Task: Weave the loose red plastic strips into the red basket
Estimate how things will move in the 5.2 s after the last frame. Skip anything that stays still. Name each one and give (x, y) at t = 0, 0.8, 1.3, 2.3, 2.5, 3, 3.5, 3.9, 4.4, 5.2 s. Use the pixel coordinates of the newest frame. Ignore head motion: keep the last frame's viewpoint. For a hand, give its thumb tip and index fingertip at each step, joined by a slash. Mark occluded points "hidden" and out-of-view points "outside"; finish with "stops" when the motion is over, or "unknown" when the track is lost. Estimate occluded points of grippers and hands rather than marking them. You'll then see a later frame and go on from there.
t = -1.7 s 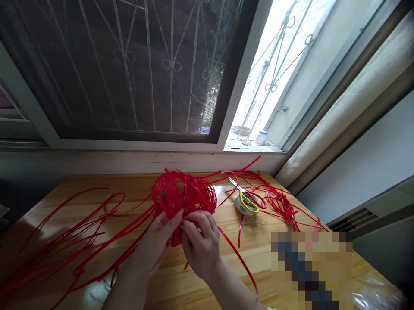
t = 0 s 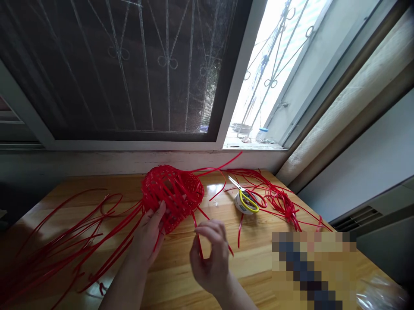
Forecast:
red woven plastic basket: (172, 196) (148, 192) (148, 195) (152, 195) (152, 195) (154, 195) (157, 197) stops
left hand: (166, 199)/(170, 194) (148, 214)/(144, 204) (149, 199)/(150, 197) (156, 199)/(155, 198) (153, 199)/(155, 198) (152, 198)/(160, 199) (153, 198)/(158, 195) (156, 199)/(160, 198) (165, 210)/(163, 205) (166, 210)/(165, 206)
right hand: (199, 244)/(195, 235) (154, 226)/(157, 226) (156, 230)/(161, 231) (177, 224)/(175, 224) (179, 221)/(178, 221) (179, 214)/(179, 213) (175, 217)/(175, 212) (174, 219)/(176, 212) (176, 216)/(173, 211) (168, 219)/(168, 222)

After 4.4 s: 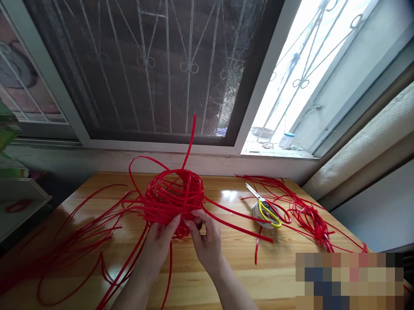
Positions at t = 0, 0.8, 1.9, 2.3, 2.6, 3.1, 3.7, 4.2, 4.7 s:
red woven plastic basket: (174, 201) (175, 200) (167, 207) (169, 207) (168, 204) (168, 205) stops
right hand: (191, 221)/(188, 216) (184, 222)/(183, 226) (183, 249)/(186, 255) (187, 248)/(188, 253) (191, 237)/(192, 242) (192, 238)/(196, 246) (193, 233)/(193, 238) (199, 227)/(198, 229) (205, 224)/(202, 228)

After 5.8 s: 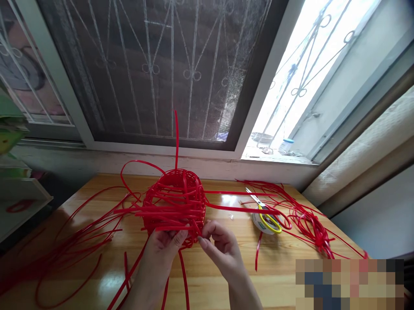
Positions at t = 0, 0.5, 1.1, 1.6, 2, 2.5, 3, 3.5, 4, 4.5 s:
red woven plastic basket: (175, 207) (174, 210) (176, 218) (185, 233) (193, 236) (192, 231) (190, 228) (193, 229) (196, 230) (197, 232)
left hand: (189, 225)/(186, 219) (180, 226)/(181, 222) (195, 236)/(191, 232) (190, 296)/(188, 288) (205, 305)/(206, 289) (200, 261)/(206, 247) (191, 233)/(200, 221) (189, 230)/(199, 223) (205, 281)/(202, 223) (201, 234)/(202, 227)
right hand: (200, 237)/(203, 243) (193, 252)/(202, 258) (203, 234)/(194, 234) (197, 244)/(188, 248) (208, 254)/(201, 264) (198, 229)/(200, 240) (188, 215)/(195, 229) (196, 194)/(207, 210) (210, 230)/(223, 251) (212, 287)/(214, 299)

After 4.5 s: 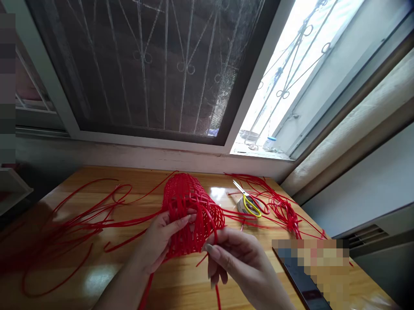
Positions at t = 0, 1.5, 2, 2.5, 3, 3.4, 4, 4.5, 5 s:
red woven plastic basket: (191, 213) (172, 202) (174, 201) (179, 197) stops
right hand: (204, 250)/(205, 262) (195, 195)/(195, 200) (196, 187)/(198, 193) (201, 189)/(199, 189) (198, 193)/(194, 195) (197, 191)/(191, 188) (205, 190)/(198, 186) (195, 191)/(195, 193) (197, 194)/(195, 194)

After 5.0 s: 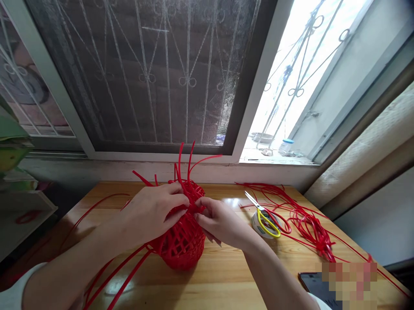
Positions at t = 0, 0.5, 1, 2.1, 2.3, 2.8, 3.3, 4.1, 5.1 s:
red woven plastic basket: (176, 225) (176, 226) (177, 227) (179, 226) (180, 226) (180, 225) (180, 225) (184, 227) (184, 228)
left hand: (182, 207)/(189, 211) (187, 213)/(185, 215) (189, 214)/(184, 218) (186, 216)/(189, 221) (190, 211)/(190, 221) (193, 204)/(189, 213) (197, 206)/(195, 214) (178, 216)/(192, 215) (202, 213)/(194, 216)
right hand: (197, 218)/(195, 219) (193, 215)/(194, 218) (192, 213)/(198, 220) (195, 216)/(205, 228) (196, 214)/(202, 225) (196, 213)/(199, 222) (209, 207)/(206, 211) (213, 219)/(213, 217) (218, 219)/(219, 218)

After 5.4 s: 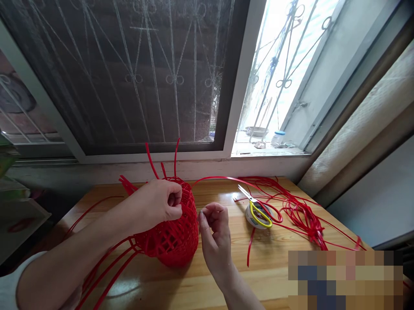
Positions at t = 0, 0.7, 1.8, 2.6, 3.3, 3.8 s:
red woven plastic basket: (166, 223) hidden (183, 219) (186, 219) stops
right hand: (203, 214)/(205, 212) (209, 219)/(205, 216) (223, 211)/(216, 189) (209, 231)/(186, 214) (218, 213)/(213, 209) (219, 213)/(219, 207)

